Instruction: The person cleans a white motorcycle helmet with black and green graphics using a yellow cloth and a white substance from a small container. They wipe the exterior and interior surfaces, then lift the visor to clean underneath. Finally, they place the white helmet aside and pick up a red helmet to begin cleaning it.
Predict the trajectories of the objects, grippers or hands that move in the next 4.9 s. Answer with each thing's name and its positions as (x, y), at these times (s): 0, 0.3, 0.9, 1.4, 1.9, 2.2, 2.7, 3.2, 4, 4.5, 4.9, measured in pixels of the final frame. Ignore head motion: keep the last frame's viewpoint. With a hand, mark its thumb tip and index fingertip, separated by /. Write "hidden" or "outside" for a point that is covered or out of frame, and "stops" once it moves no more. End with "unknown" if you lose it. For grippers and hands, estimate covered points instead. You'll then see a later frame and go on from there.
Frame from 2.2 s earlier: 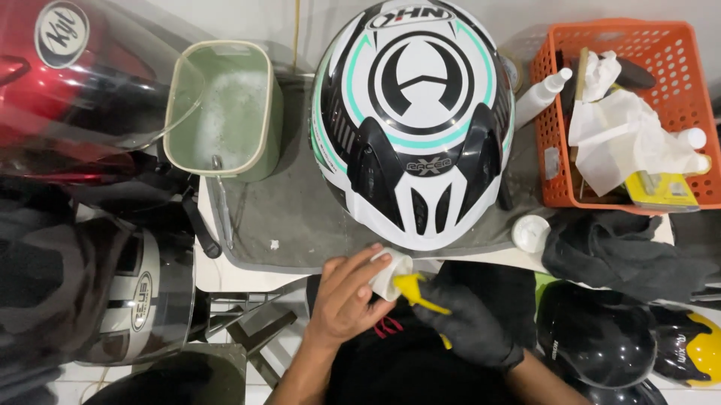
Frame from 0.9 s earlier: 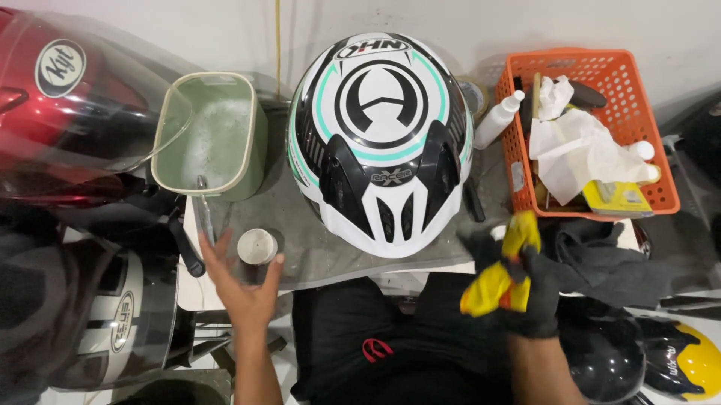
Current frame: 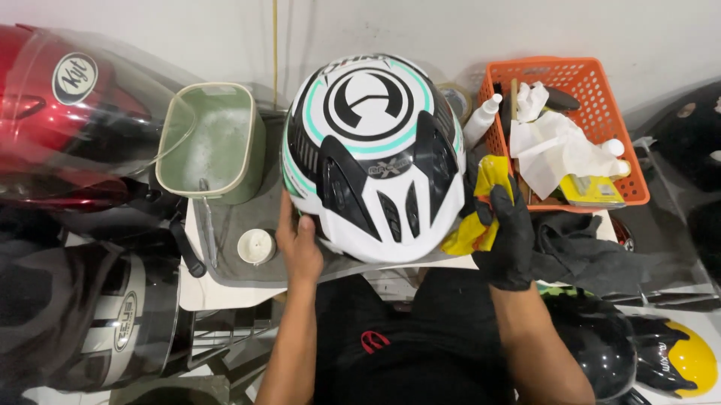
white helmet with black and green graphics: (374, 158) (383, 163) (379, 183) (378, 185) (381, 183) (378, 182) (376, 190) (377, 195) stops
yellow cloth: (482, 208) (489, 202) (482, 218) (457, 239) (442, 244) (438, 240) (437, 242) (423, 241) (340, 101) stops
left hand: (306, 212)/(286, 180) (327, 221)/(288, 187) (318, 192)/(286, 150) (399, 82)/(362, 39) (414, 109)/(380, 78) (420, 117)/(383, 85) (375, 58)/(375, 91) (374, 79)/(370, 116) (378, 73)/(376, 110) (386, 57)/(365, 71) (390, 55)/(353, 55)
right hand: (496, 186)/(495, 168) (499, 176)/(495, 175) (490, 203)/(491, 201) (472, 235)/(488, 217) (433, 276)/(446, 258) (429, 288)/(439, 271) (434, 259)/(444, 239) (412, 244)/(430, 234) (346, 118)/(326, 89) (342, 123)/(324, 93) (350, 121)/(333, 90)

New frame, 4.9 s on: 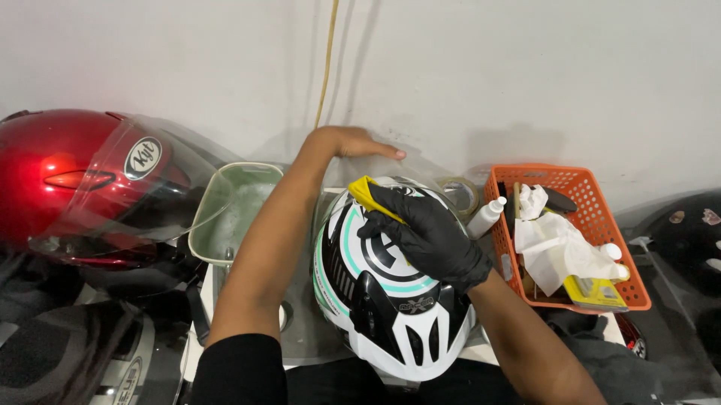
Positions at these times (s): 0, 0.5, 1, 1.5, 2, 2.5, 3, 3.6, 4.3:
white helmet with black and green graphics: (394, 277) (393, 280) (390, 270) (391, 274) (398, 252) (385, 251) (389, 235) (396, 235) (398, 235)
yellow cloth: (367, 196) (365, 200) (502, 240) (478, 345) (520, 243) (510, 280) (462, 293) (431, 316) (445, 309)
left hand: (409, 159)/(375, 150) (411, 165)/(370, 131) (277, 153)/(303, 142) (261, 197)/(328, 205) (212, 301)/(285, 218) (249, 303)/(316, 205) (386, 315)/(374, 274) (419, 338)/(391, 284) (423, 340)/(395, 288)
right hand: (374, 215)/(362, 189) (368, 220)/(358, 194) (507, 236)/(511, 210) (489, 348)/(499, 327) (526, 247)/(529, 227) (498, 288)/(525, 283) (461, 297)/(478, 285) (437, 330)/(429, 313) (453, 328)/(443, 311)

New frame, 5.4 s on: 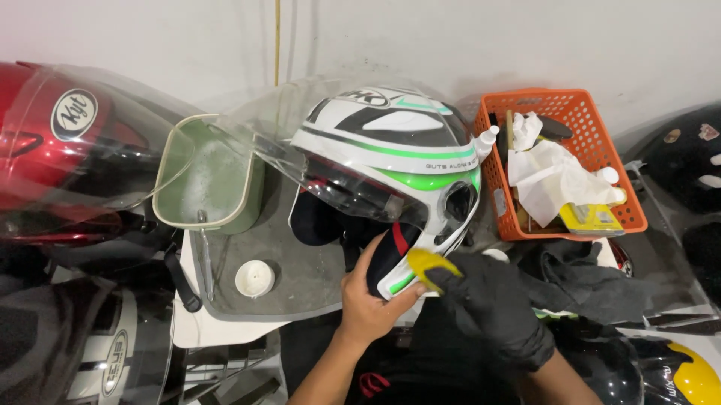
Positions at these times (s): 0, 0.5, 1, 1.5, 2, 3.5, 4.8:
white helmet with black and green graphics: (388, 180) (387, 179) (393, 175) (394, 168) (385, 162) (378, 172) (423, 195)
yellow cloth: (430, 267) (406, 279) (412, 275) (422, 270) (413, 260) (450, 266) (507, 256)
left hand: (421, 287)/(386, 235) (416, 294)/(376, 242) (427, 288)/(397, 235) (414, 288)/(398, 222) (418, 277)/(393, 213) (433, 278)/(390, 217) (456, 309)/(438, 259)
right hand: (446, 288)/(430, 267) (431, 300)/(401, 277) (432, 297)/(414, 281) (434, 285)/(426, 258) (419, 276)/(432, 248) (450, 285)/(449, 271) (480, 292)/(534, 233)

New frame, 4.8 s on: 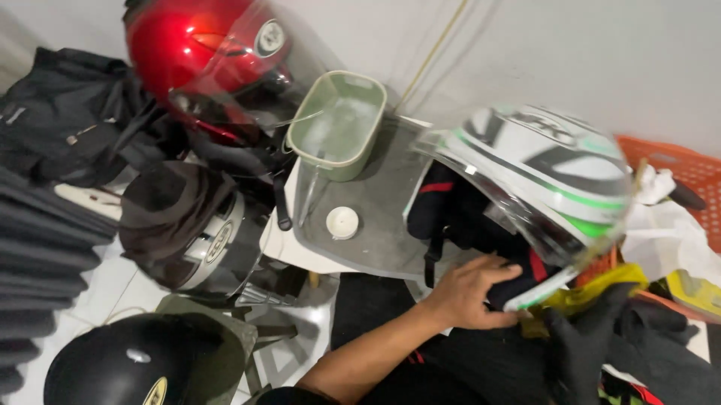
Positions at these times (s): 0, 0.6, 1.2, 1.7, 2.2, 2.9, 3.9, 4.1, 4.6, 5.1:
white helmet with black and green graphics: (524, 202) (513, 223) (484, 249) (149, 263) outside (80, 177) (90, 175) (101, 170) (93, 170) (90, 167)
yellow cloth: (586, 290) (599, 295) (586, 293) (542, 296) (519, 286) (527, 291) (516, 289) stops
left hand: (517, 317)/(516, 266) (452, 235)/(474, 201) (430, 267)/(453, 203) (113, 256)/(83, 331) outside (114, 204)/(35, 175) (124, 196)/(83, 178) (150, 201)/(92, 193) (122, 201)/(90, 176) (102, 193)/(89, 170)
right hand: (543, 314)/(626, 279) (529, 306)/(602, 291) (561, 310)/(589, 279) (537, 283)/(548, 264) (516, 275)/(529, 242) (537, 272)/(520, 256) (528, 269)/(543, 232) stops

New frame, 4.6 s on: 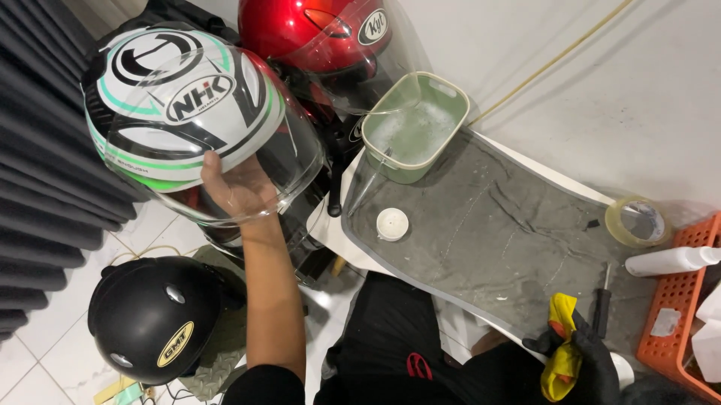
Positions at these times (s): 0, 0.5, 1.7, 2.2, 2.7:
white helmet with black and green graphics: (194, 118) (190, 115) (195, 136) (236, 142) (203, 125)
yellow cloth: (560, 345) (561, 345) (558, 303) (489, 259) (501, 258)
left hand: (212, 154)/(187, 123) (196, 142)/(186, 117) (232, 176)/(195, 139) (257, 164)/(244, 179) (261, 186)/(245, 179)
right hand: (581, 330)/(600, 293) (581, 326)/(600, 291) (552, 308)/(562, 288) (487, 280)/(487, 254) (381, 92)/(358, 17)

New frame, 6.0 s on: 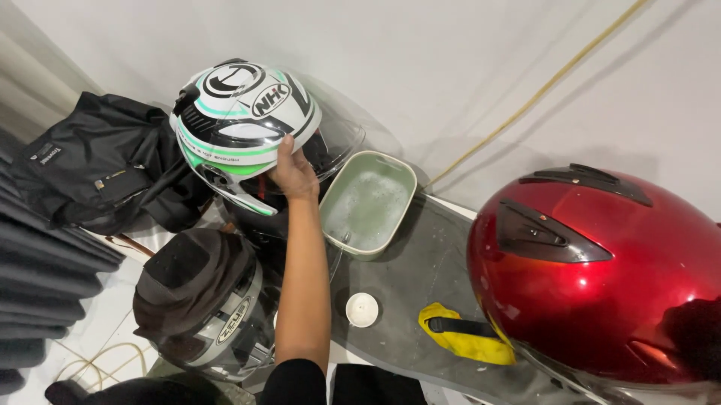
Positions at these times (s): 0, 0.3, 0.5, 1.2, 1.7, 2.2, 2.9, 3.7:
white helmet with black and green graphics: (248, 129) (246, 134) (275, 153) stops
red helmet with clear visor: hidden hidden (566, 282) (512, 260) (512, 262) (520, 258) stops
yellow cloth: (464, 335) (464, 335) (464, 335) (464, 335) (464, 335) (453, 357) outside outside
left hand: (288, 135)/(266, 125) (295, 156)/(276, 147) (303, 208)/(286, 182) (425, 312)/(416, 285) (454, 309)/(446, 280) (460, 307)/(450, 281) outside (393, 357)/(367, 333)

